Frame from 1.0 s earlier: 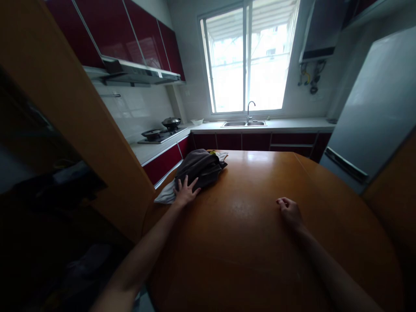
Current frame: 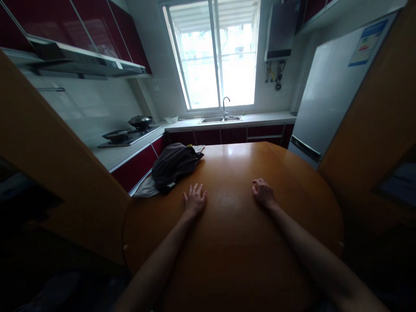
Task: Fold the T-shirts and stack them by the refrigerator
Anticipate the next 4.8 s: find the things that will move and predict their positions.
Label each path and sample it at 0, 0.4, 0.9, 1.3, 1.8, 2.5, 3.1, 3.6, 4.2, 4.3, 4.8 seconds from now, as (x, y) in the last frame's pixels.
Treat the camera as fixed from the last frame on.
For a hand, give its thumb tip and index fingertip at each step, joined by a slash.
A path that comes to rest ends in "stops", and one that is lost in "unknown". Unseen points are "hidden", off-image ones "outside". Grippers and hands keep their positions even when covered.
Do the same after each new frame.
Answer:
left hand: (205, 190)/(202, 184) (225, 199)/(224, 191) (224, 200)/(223, 191) (223, 201)/(223, 194) (218, 207)/(223, 197) (221, 203)/(224, 195) (221, 205)/(224, 196) (221, 205)/(223, 196) (171, 182)/(171, 175) (165, 183)/(164, 178) (162, 177)/(163, 174)
right hand: (254, 187)/(252, 184) (234, 199)/(237, 189) (234, 198)/(237, 189) (234, 199)/(237, 189) (235, 206)/(236, 195) (237, 202)/(238, 192) stops

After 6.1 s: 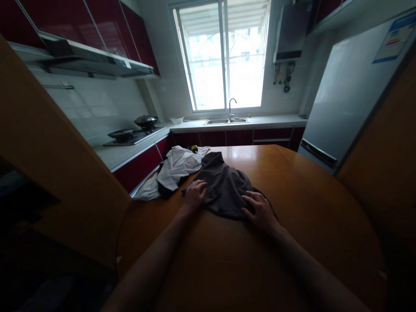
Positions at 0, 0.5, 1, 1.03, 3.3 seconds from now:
dark gray T-shirt with black lettering: (226, 189) (242, 187) (246, 190) (246, 190) (258, 188)
left hand: (207, 188)/(210, 184) (231, 210)/(233, 203) (206, 189)/(203, 181) (206, 189)/(203, 181) (222, 198)/(213, 197)
right hand: (246, 206)/(244, 196) (283, 193)/(278, 185) (236, 223)/(234, 207) (238, 221)/(236, 209) unknown

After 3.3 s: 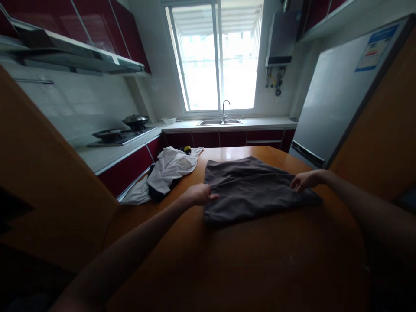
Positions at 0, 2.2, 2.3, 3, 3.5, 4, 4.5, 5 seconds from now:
dark gray T-shirt with black lettering: (252, 190) (246, 208) (246, 210) (244, 204) (244, 205) (241, 205) (245, 209) (243, 206)
left hand: (216, 201)/(207, 201) (178, 270)/(191, 267) (175, 296)/(191, 279) (224, 214)/(219, 208) (190, 209)/(190, 197) (153, 209)/(150, 207) (196, 215)/(200, 208) (197, 217)/(199, 208)

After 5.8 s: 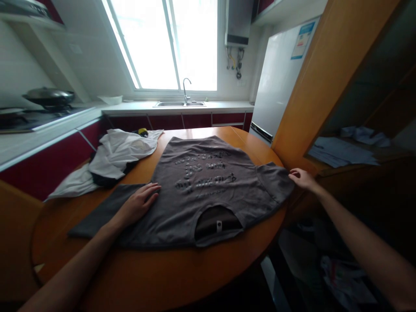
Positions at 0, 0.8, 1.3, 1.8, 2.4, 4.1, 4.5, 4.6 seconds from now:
dark gray T-shirt with black lettering: (206, 179) (206, 180) (206, 180) (204, 181) (202, 178) (205, 179) (205, 173) (204, 171)
left hand: (159, 195)/(161, 188) (157, 168)/(158, 165) (166, 141)/(166, 142) (176, 140)/(176, 135) (174, 142)/(173, 138) (170, 138)/(168, 137) (169, 134)/(167, 132) (166, 132)/(165, 129)
right hand: (289, 175)/(290, 174) (264, 154)/(264, 154) (230, 146)/(231, 145) (214, 143)/(215, 142) (210, 148)/(209, 150) (227, 133)/(230, 133) (231, 127)/(233, 126) (232, 125)/(234, 123)

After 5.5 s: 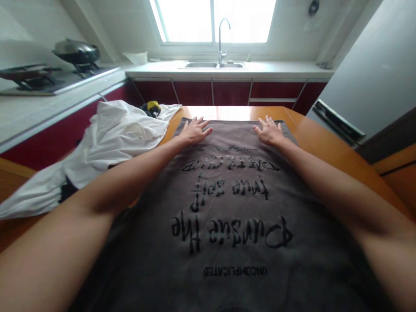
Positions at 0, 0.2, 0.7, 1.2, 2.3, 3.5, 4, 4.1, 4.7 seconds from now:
left hand: (214, 132)/(211, 124) (223, 136)/(220, 127) (231, 149)/(230, 136) (227, 198)/(224, 174) (223, 209)/(224, 185) (212, 278)/(219, 230) outside outside outside
right hand: (251, 129)/(257, 121) (243, 134)/(247, 126) (252, 137)/(253, 126) (252, 163)/(258, 149) (284, 142)/(295, 137) (284, 240)/(279, 208) outside outside outside

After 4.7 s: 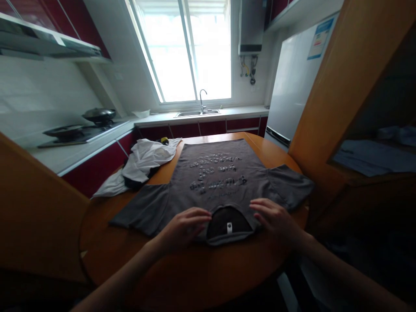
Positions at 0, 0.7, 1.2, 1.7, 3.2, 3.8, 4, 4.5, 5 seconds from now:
left hand: (205, 224)/(214, 219) (200, 202)/(199, 191) (189, 199)/(188, 189) (179, 197)/(181, 188) (168, 183)/(167, 181) (167, 182)/(170, 180) (172, 184)/(175, 182) (172, 181)/(174, 180) (167, 180)/(173, 178)
right hand: (254, 215)/(247, 207) (208, 191)/(206, 178) (196, 193)/(194, 183) (193, 197)/(188, 188) (187, 188)/(183, 182) (189, 193)/(183, 182) (189, 192)/(186, 180) (190, 190)/(187, 179) (195, 193)/(191, 183)

